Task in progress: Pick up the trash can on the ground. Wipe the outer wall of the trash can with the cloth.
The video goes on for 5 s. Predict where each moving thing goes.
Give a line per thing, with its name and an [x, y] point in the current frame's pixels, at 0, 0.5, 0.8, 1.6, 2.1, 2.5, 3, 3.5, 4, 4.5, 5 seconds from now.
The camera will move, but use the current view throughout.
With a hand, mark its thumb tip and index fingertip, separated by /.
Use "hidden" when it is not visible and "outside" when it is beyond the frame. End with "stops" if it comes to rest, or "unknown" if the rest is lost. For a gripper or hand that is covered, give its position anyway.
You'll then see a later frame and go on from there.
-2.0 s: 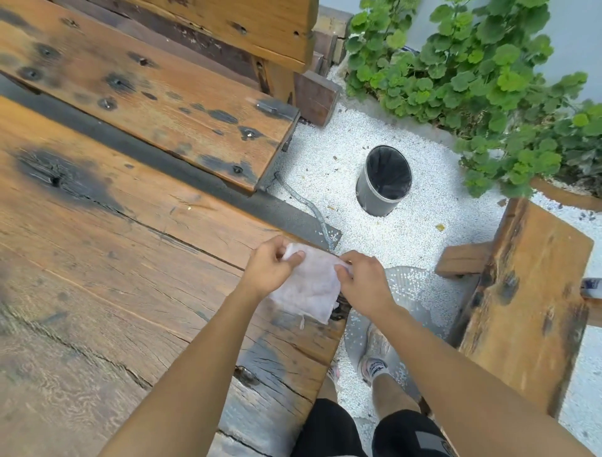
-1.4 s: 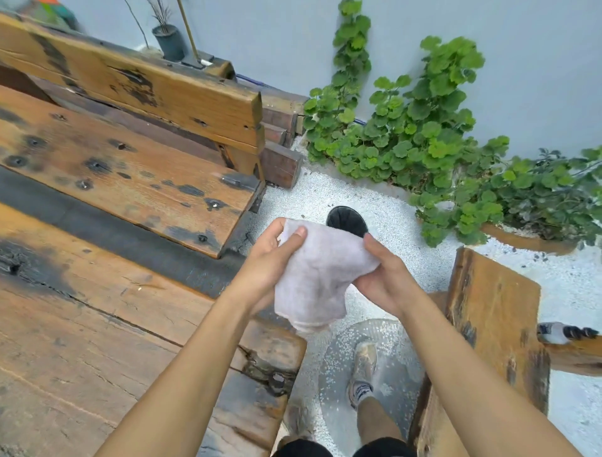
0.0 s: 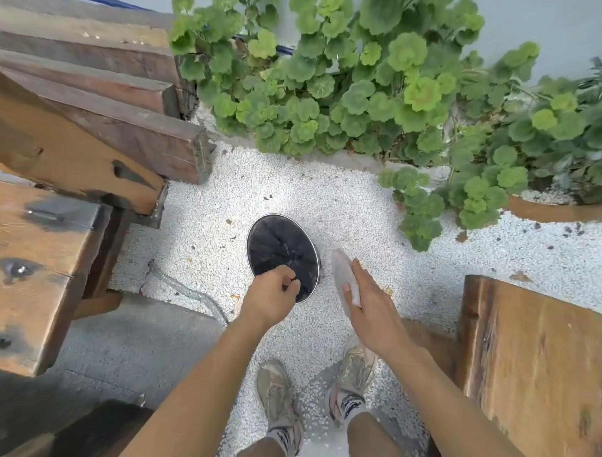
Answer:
pale pink cloth: [344, 279] [343, 248] [332, 223] [318, 170] [278, 184] [267, 183] [293, 180] [256, 192] [285, 187] [259, 178] [249, 193]
black trash can with silver rim: [283, 257] [283, 259] [276, 255] [273, 194] [261, 201] [250, 204] [254, 200] [254, 203] [247, 211] stops
left hand: [296, 280]/[294, 275] [317, 246]/[307, 250] [302, 236]/[296, 241] [268, 172]/[260, 181] [246, 177]/[252, 186] [225, 173]/[231, 181] [227, 173]/[229, 186] [230, 171]/[235, 180] [236, 172]/[235, 182] [234, 163]/[218, 176] [236, 163]/[233, 167]
right hand: [346, 291]/[354, 258] [341, 253]/[344, 232] [331, 230]/[333, 207] [325, 159]/[323, 144] [262, 190]/[263, 171] [254, 187]/[252, 174] [300, 161]/[304, 166] [252, 196]/[244, 188] [303, 168]/[292, 168] [260, 172]/[256, 163] [232, 209]/[230, 190]

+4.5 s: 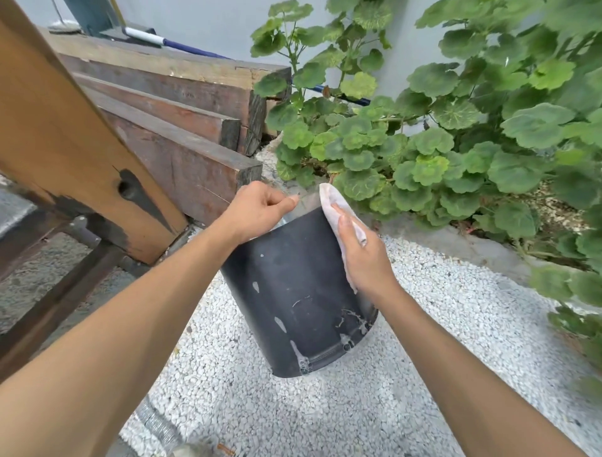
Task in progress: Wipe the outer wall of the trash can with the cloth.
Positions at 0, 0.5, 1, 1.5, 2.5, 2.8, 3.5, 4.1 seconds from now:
pale pink cloth: [340, 224] [317, 248] [287, 304] [391, 257] [406, 285] [396, 292] [362, 323] [365, 340]
black trash can with silver rim: [297, 285] [294, 288] [297, 274] [290, 285] [292, 279] [296, 278] [288, 275] [279, 273]
left hand: [297, 197]/[265, 209] [298, 200]/[292, 206] [299, 197]/[285, 218] [271, 214]/[271, 235] [288, 204]/[271, 224] [286, 207]/[260, 226] [284, 204]/[260, 222] [266, 204]/[247, 222]
right hand: [341, 217]/[331, 206] [272, 273]/[277, 240] [263, 354]/[257, 333] [429, 208]/[392, 221] [434, 248]/[405, 257] [408, 260]/[394, 274] [341, 327]/[345, 304] [401, 307]/[376, 308]

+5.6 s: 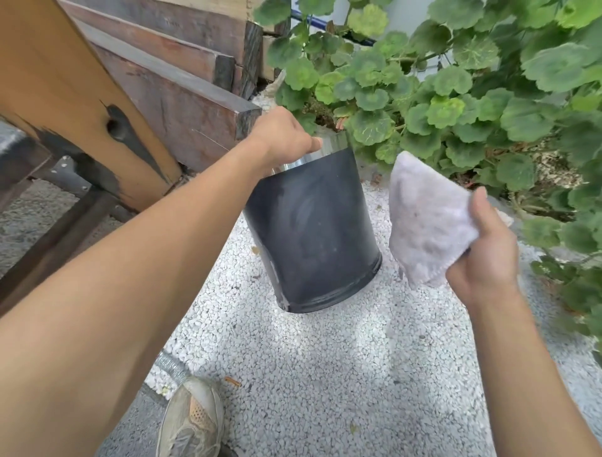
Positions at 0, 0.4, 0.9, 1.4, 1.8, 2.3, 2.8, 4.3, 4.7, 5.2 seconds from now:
pale pink cloth: [431, 222] [366, 191] [339, 268] [338, 214] [341, 228] [359, 232] [358, 175] [339, 210] [371, 298] [363, 262]
black trash can with silver rim: [312, 222] [313, 229] [312, 227] [306, 249] [304, 246] [303, 251] [262, 243] [299, 224] [302, 218] [300, 219]
left hand: [317, 142]/[298, 157] [320, 144]/[296, 160] [325, 154]/[295, 169] [314, 171]/[301, 193] [263, 193]/[253, 214] [262, 213]/[248, 229] [283, 121]/[243, 138] [328, 132]/[334, 136] [329, 130]/[333, 135] [323, 122]/[325, 124]
right hand: [474, 190]/[431, 188] [370, 166]/[364, 167] [347, 266]/[331, 271] [315, 147]/[310, 155] [310, 170]/[311, 179] [328, 171]/[333, 186] [391, 101]/[382, 146] [331, 246]/[313, 230] [383, 266]/[357, 282] [359, 270]/[354, 248]

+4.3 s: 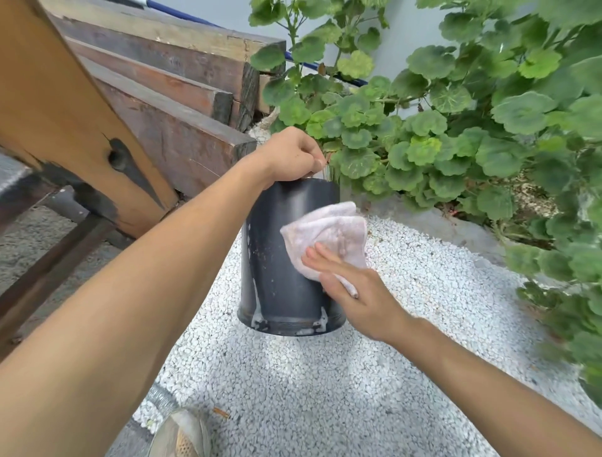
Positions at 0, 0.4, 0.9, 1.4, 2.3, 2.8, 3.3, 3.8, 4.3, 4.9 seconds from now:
pale pink cloth: [327, 240] [358, 327] [351, 290] [334, 337] [399, 256] [334, 309] [356, 226] [340, 246] [397, 225] [432, 229]
black trash can with silver rim: [290, 253] [293, 247] [291, 247] [302, 252] [302, 254] [301, 255] [300, 268] [290, 276] [306, 242] [316, 266]
left hand: [318, 167]/[323, 170] [318, 165]/[322, 169] [313, 157]/[315, 159] [337, 169]/[342, 173] [334, 168]/[334, 173] [336, 172]/[339, 176] [323, 169]/[335, 175] [280, 190]/[277, 208] [317, 181]/[314, 190] [329, 193]/[335, 202]
right hand: [320, 276]/[303, 259] [369, 295]/[345, 310] [347, 298]/[343, 277] [303, 385]/[303, 350] [408, 235]/[393, 233] [326, 336]/[305, 323] [349, 158]/[352, 190] [309, 177]/[342, 197] [378, 154]/[396, 189] [467, 182]/[446, 199]

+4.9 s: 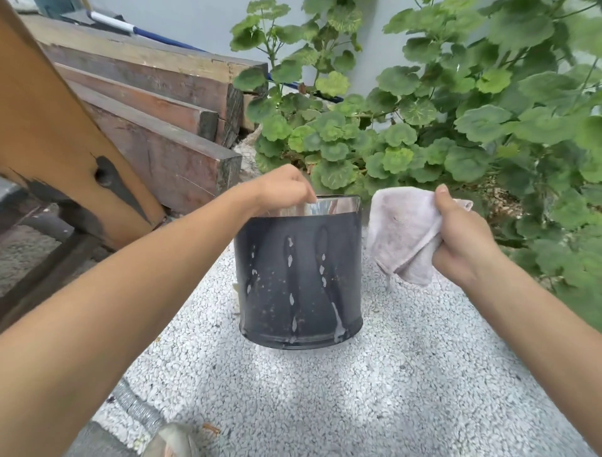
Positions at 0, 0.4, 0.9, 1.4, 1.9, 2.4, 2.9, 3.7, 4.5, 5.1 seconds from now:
pale pink cloth: [406, 232] [341, 223] [345, 312] [393, 263] [338, 278] [342, 275] [344, 243] [371, 187] [343, 307] [383, 258]
black trash can with silver rim: [299, 271] [297, 266] [300, 260] [297, 260] [294, 262] [295, 274] [294, 272] [283, 268] [290, 259] [296, 260]
left hand: [309, 202]/[315, 210] [310, 192]/[318, 200] [309, 191]/[310, 200] [298, 192]/[301, 198] [303, 191]/[305, 199] [311, 202]/[313, 210] [272, 207]/[268, 221] [292, 189]/[264, 189] [301, 181]/[287, 193] [307, 182]/[292, 191]
right hand: [434, 187]/[417, 203] [315, 250]/[311, 223] [334, 342]/[316, 327] [410, 226]/[392, 242] [324, 313]/[311, 290] [345, 222]/[337, 230] [338, 194]/[325, 206] [407, 150]/[387, 170] [335, 338]/[318, 325] [388, 225]/[373, 239]

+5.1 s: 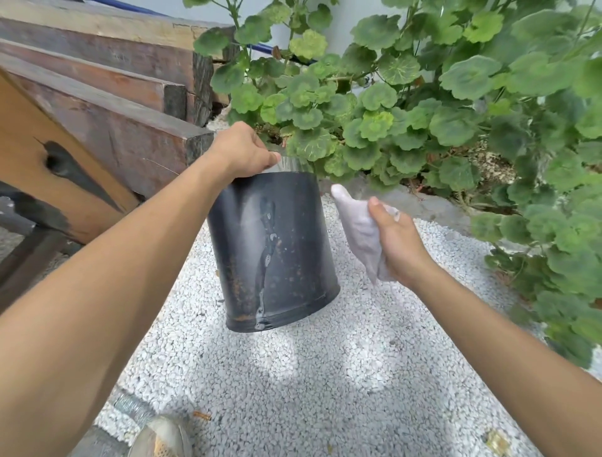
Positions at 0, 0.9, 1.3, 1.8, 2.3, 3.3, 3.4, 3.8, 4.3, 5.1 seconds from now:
pale pink cloth: [364, 234] [282, 238] [279, 306] [323, 253] [273, 312] [286, 233] [294, 229] [347, 181] [283, 288] [307, 245]
black trash can with silver rim: [273, 241] [263, 246] [271, 242] [271, 247] [270, 242] [257, 260] [259, 262] [261, 258] [257, 239] [224, 277]
left hand: [279, 156]/[263, 168] [272, 155]/[263, 156] [284, 153]/[266, 159] [287, 156]/[267, 161] [284, 155]/[264, 162] [234, 176]/[229, 192] [245, 179]/[237, 192] [278, 164]/[254, 182] [262, 150]/[240, 166] [200, 192]/[152, 213]
right hand: [368, 198]/[354, 214] [263, 273]/[252, 252] [254, 354]/[244, 340] [325, 213]/[308, 218] [250, 349]/[237, 337] [273, 167]/[285, 190] [279, 162]/[292, 188] [381, 116]/[373, 149] [270, 342]/[255, 322] [277, 207]/[286, 221]

